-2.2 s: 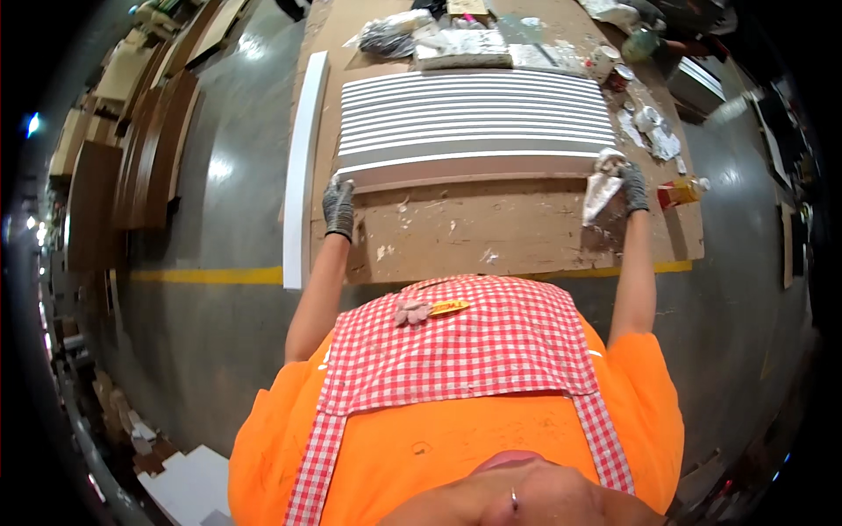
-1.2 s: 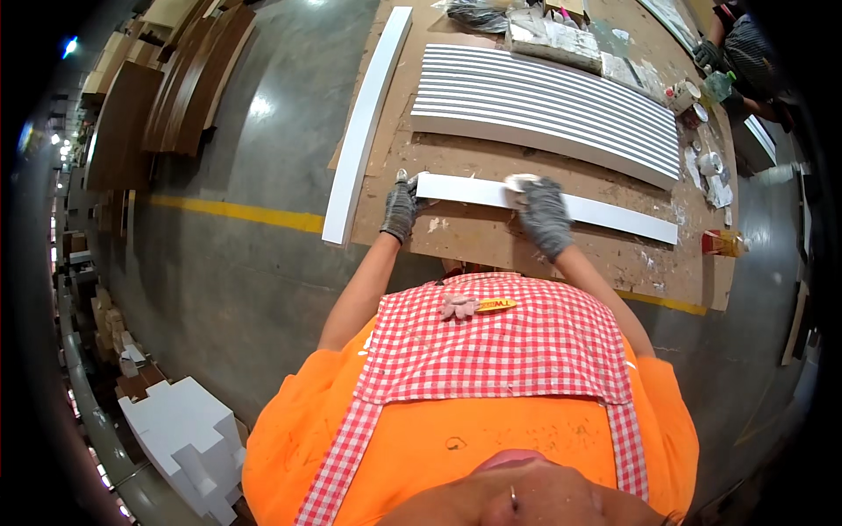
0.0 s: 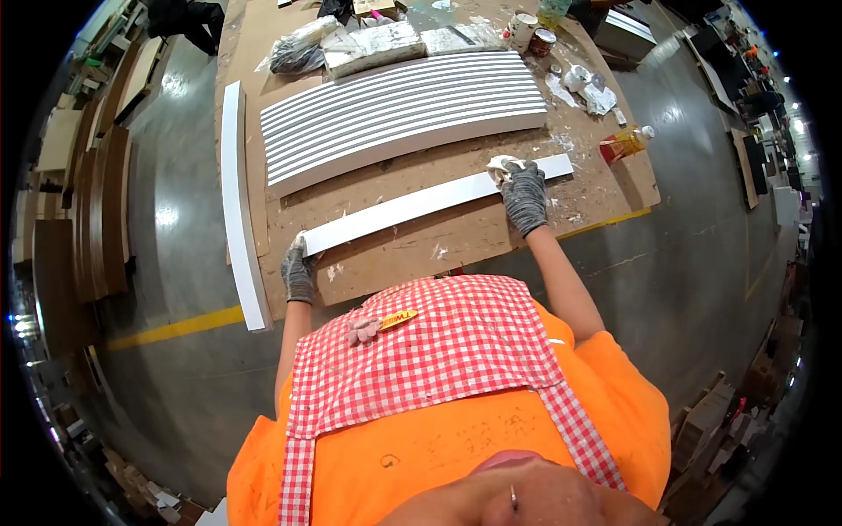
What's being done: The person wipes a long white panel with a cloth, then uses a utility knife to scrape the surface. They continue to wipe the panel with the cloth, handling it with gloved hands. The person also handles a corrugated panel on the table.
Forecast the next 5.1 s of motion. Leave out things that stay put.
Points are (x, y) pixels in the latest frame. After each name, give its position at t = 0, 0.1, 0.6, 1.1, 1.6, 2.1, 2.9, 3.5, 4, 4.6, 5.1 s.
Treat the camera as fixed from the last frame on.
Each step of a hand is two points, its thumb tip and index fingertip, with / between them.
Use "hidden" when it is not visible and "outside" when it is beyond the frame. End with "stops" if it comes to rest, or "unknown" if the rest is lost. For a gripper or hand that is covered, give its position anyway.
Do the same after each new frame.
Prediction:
long white panel: (437, 199) (438, 198) (434, 199) (436, 197) (434, 199) (425, 195) (431, 205) (446, 202) (446, 195) (453, 195) (455, 193)
white wiping cloth: (503, 170) (532, 164) (521, 167) (307, 246) (424, 258) (524, 204) (533, 202) (538, 193) (511, 186) (340, 244) (367, 239)
left hand: (296, 239)/(304, 233) (298, 238)/(305, 232) (287, 239)/(305, 232) (279, 237)/(307, 227) (306, 236)/(306, 228) (285, 231)/(294, 222) (310, 234)/(300, 218) (299, 233)/(320, 220) (333, 243)/(322, 227) (328, 237)/(320, 223) (332, 243)/(324, 227)
right hand: (506, 172)/(519, 162) (530, 160)/(532, 160) (522, 175)/(523, 170) (331, 255)/(318, 253) (429, 251)/(416, 240) (538, 178)/(519, 177) (531, 174)/(515, 179) (539, 163)/(517, 169) (515, 171)/(507, 159) (337, 231)/(333, 226) (370, 227)/(369, 209)

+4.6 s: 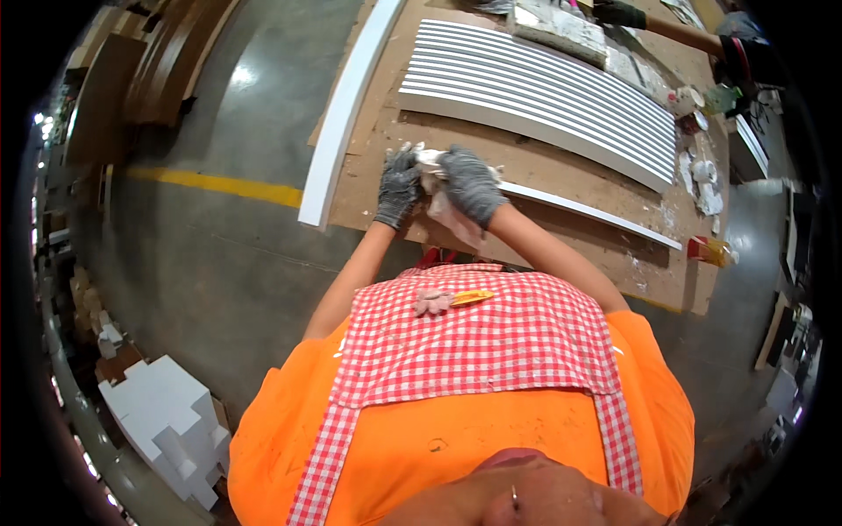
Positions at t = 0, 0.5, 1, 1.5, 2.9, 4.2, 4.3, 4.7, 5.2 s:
long white panel: (563, 203) (562, 201) (564, 202) (564, 196) (569, 182) (560, 186) (559, 187) (556, 189) (552, 191)
white wiping cloth: (441, 187) (472, 197) (657, 239) (672, 247) (579, 232) (458, 128) (440, 136) (606, 215) (579, 190)
left hand: (426, 173)/(425, 155) (427, 180)/(427, 162) (422, 176)/(422, 164) (421, 162)/(417, 156) (425, 135)/(431, 124) (436, 161)/(438, 137) (422, 154)/(429, 136) (404, 142)/(423, 131) (415, 136)/(421, 137)
right hand: (446, 173)/(443, 167) (482, 189)/(488, 171) (676, 242)/(680, 246) (690, 246)/(692, 246) (597, 215)/(587, 213) (441, 168)/(442, 148) (432, 175)/(426, 161) (610, 210)/(616, 204) (582, 202)/(595, 190)

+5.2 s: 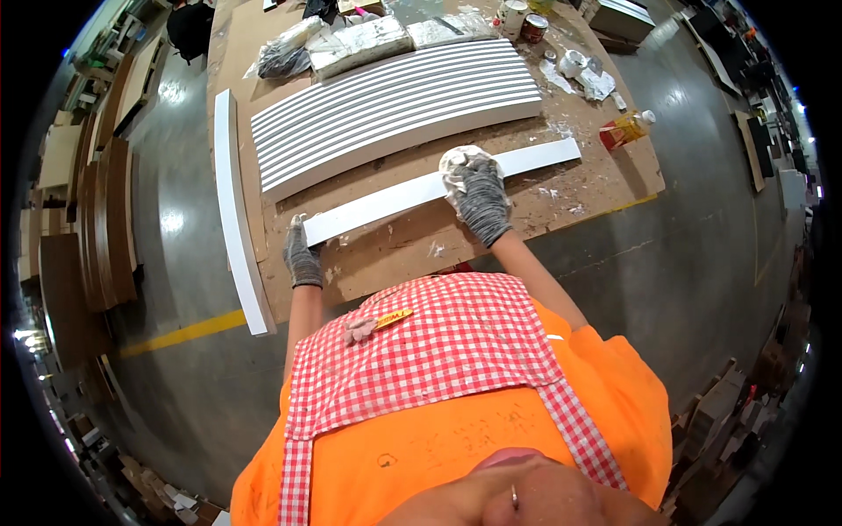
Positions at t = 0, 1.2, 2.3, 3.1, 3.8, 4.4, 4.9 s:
white wiping cloth: (459, 168) (505, 175) (480, 167) (370, 201) (359, 211) (381, 205) (337, 272)
left hand: (297, 217)/(305, 213) (288, 229)/(307, 222) (283, 226)/(308, 215) (284, 229)/(313, 212) (291, 232)/(314, 215) (285, 231)/(316, 216) (283, 230)/(315, 215)
right hand: (469, 177)/(475, 158) (508, 169)/(515, 156) (476, 160)/(480, 149) (363, 205)/(364, 192) (354, 211)/(353, 197) (377, 204)/(374, 188) (348, 287)/(338, 275)

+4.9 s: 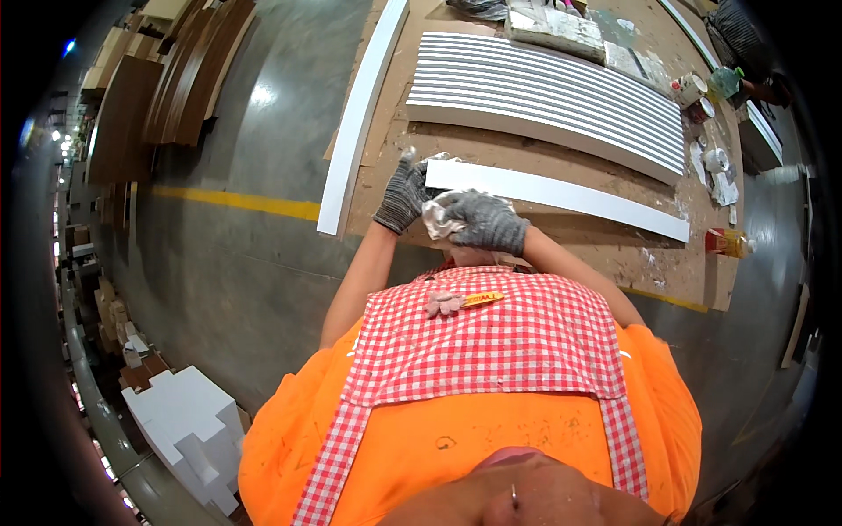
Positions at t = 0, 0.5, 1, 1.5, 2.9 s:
white wiping cloth: (445, 217) (530, 198) (448, 195) (512, 183) (514, 182)
left hand: (409, 150)/(446, 154) (440, 192)/(440, 158) (429, 188)/(440, 156) (435, 188)/(450, 157) (436, 200)/(447, 164)
right hand: (449, 237)/(442, 221) (542, 195)/(548, 180) (445, 208)/(458, 176) (509, 180)/(518, 156) (506, 206)/(505, 152)

